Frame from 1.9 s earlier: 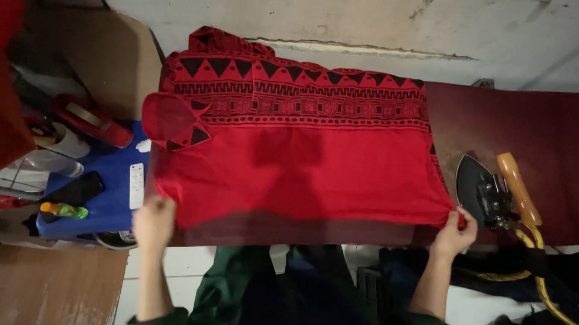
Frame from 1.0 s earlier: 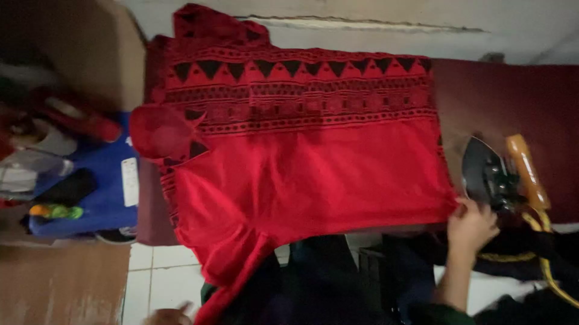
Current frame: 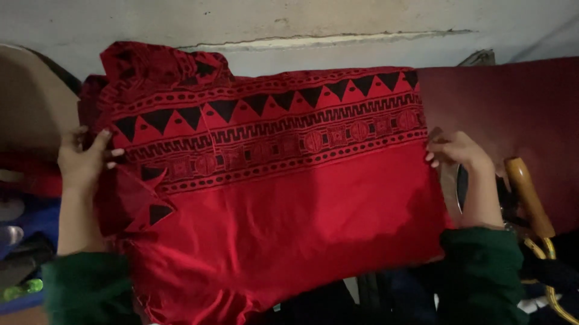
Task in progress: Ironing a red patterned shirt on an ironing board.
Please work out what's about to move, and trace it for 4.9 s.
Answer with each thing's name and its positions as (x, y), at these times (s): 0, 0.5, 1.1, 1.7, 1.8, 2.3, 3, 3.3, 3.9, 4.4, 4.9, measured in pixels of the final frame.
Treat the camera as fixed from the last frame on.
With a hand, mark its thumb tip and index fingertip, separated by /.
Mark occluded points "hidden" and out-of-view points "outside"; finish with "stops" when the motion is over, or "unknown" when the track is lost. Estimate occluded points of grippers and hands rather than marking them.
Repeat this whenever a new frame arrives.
red patterned shirt: (271, 181) (268, 182) (269, 163) (274, 164) (279, 161) (267, 172) (268, 163) (268, 162) (266, 164) (270, 162) (271, 167)
left hand: (103, 131)/(83, 123) (114, 119)/(101, 122) (235, 196)/(219, 169) (151, 273)/(141, 281) (152, 272)/(144, 278) (183, 252)/(162, 239) (206, 240)/(180, 222) (206, 240)/(179, 222) (180, 234)/(142, 228) (231, 202)/(201, 179) (190, 252)/(166, 230)
right hand: (431, 147)/(428, 150) (419, 108)/(436, 108) (323, 203)/(319, 181) (454, 227)/(465, 230) (457, 229)/(466, 233) (394, 219)/(393, 203) (435, 146)/(433, 147) (445, 137)/(444, 137) (402, 171)/(422, 153) (353, 175)/(360, 151) (442, 199)/(465, 186)

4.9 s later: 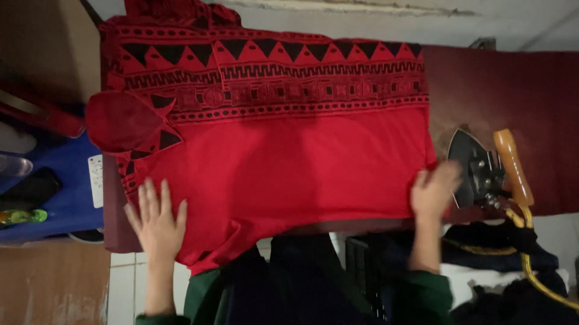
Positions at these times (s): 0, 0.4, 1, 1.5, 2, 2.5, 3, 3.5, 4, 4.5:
steam iron with wooden handle: (489, 172) (489, 172) (489, 172) (489, 172) (404, 177) (361, 160) (423, 157) (283, 174) (215, 170) (379, 167)
left hand: (184, 202)/(162, 180) (172, 215)/(152, 197) (170, 216)/(151, 197) (178, 207)/(142, 197) (151, 201)/(125, 202) (136, 199)/(124, 199) (120, 180)/(110, 185) (113, 145)/(111, 156) outside (149, 231)/(139, 233)
right hand: (426, 173)/(448, 161) (491, 154)/(503, 147) (430, 122)/(437, 112) (492, 163)/(532, 155) (404, 173)/(425, 164) (359, 146)/(377, 150) (420, 144)/(437, 153) (266, 178)/(294, 168) (198, 173)/(211, 169) (383, 146)/(402, 157)

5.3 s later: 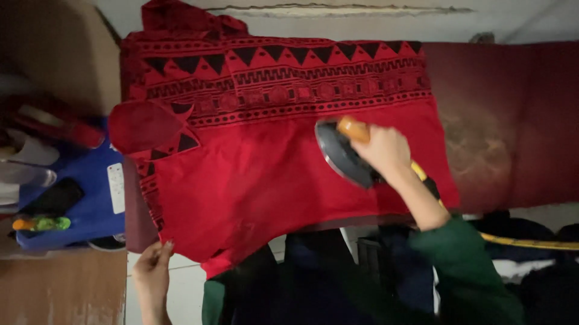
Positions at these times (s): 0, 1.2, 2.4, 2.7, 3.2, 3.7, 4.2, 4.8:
red patterned shirt: (280, 131) (278, 121) (294, 117) (291, 122) (289, 119) (297, 120) (298, 165) (295, 165)
steam iron with wooden handle: (351, 152) (493, 151) (493, 149) (491, 155) stops
left hand: (168, 244)/(168, 243) (166, 214)/(153, 222) (169, 205)/(166, 214) (167, 217)/(166, 227) (162, 221)/(167, 235) (161, 220)/(170, 230) (156, 277)/(157, 283) (146, 242)/(147, 246)
right hand: (354, 139)/(368, 138) (498, 139)/(536, 139) (491, 153)/(516, 133) (455, 191)/(467, 192) (444, 192)/(458, 193) (444, 183)/(454, 181) (447, 242)/(462, 236) (445, 214)/(451, 212)

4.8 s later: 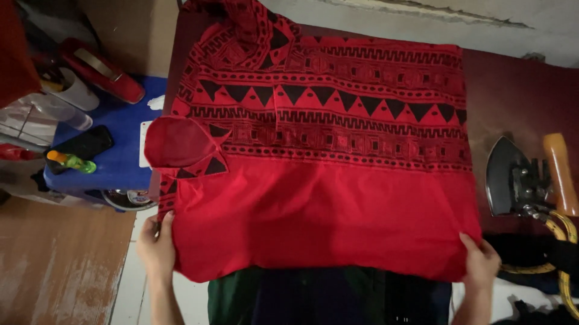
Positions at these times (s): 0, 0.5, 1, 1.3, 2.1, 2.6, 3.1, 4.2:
red patterned shirt: (317, 162) (315, 176) (318, 172) (316, 170) (316, 168) (312, 165) (315, 170) (309, 172)
left hand: (167, 215)/(167, 219) (185, 190)/(162, 176) (204, 182)/(167, 163) (202, 182)/(167, 163) (168, 188)/(157, 178) (162, 198)/(160, 201) (159, 204)/(157, 205) (146, 136)/(140, 126)
right hand: (466, 234)/(472, 233) (455, 216)/(481, 204) (428, 203)/(451, 187) (425, 200)/(448, 185) (465, 193)/(474, 191) (455, 194)/(473, 200) (454, 196)/(468, 194) (471, 136)/(467, 125)

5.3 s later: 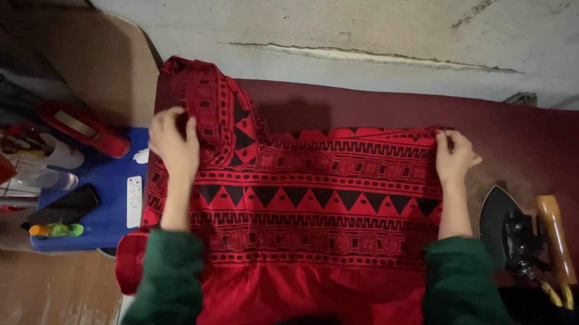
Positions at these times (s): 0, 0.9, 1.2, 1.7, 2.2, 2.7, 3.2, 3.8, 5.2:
red patterned shirt: (294, 226) (292, 222) (299, 219) (293, 226) (297, 222) (292, 225) (291, 222) (297, 211) (302, 218)
left hand: (194, 122)/(183, 117) (261, 181)/(263, 183) (248, 178)/(252, 182) (257, 175)/(265, 170) (266, 173)/(262, 163) (238, 199)/(243, 187) (170, 131)/(173, 132) (109, 198)/(105, 188) (127, 295)/(127, 293)
right hand: (440, 133)/(442, 133) (441, 164)/(454, 154) (351, 189)/(350, 182) (300, 214)/(300, 199) (314, 212)/(324, 185) (406, 197)/(415, 185) (418, 134)/(422, 126) (475, 215)/(483, 208) (444, 276)/(453, 279)

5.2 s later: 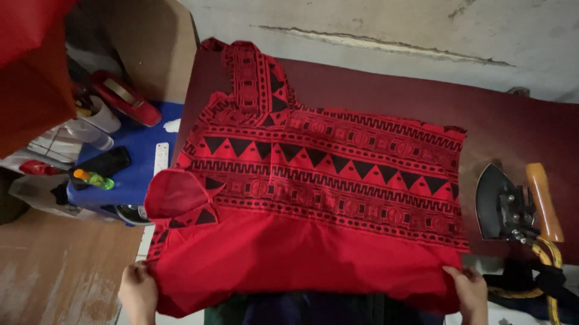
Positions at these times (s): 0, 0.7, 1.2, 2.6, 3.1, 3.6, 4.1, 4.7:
red patterned shirt: (308, 203) (306, 207) (304, 218) (307, 211) (312, 199) (304, 202) (300, 207) (303, 209)
steam iron with wooden handle: (515, 205) (515, 205) (515, 205) (515, 205) (515, 205) (490, 201) (393, 179) (412, 174)
left hand: (142, 266)/(142, 265) (215, 200)/(203, 181) (210, 174)/(200, 165) (312, 175)/(308, 149) (287, 173)/(285, 150) (161, 211)/(147, 207) (150, 225)/(149, 221) (150, 238)/(152, 226)
right hand: (447, 262)/(458, 267) (420, 213)/(443, 198) (456, 195)/(462, 187) (432, 163)/(457, 147) (521, 189)/(568, 174) (500, 190)/(522, 188) (389, 180)/(407, 176) (407, 162)/(416, 165)

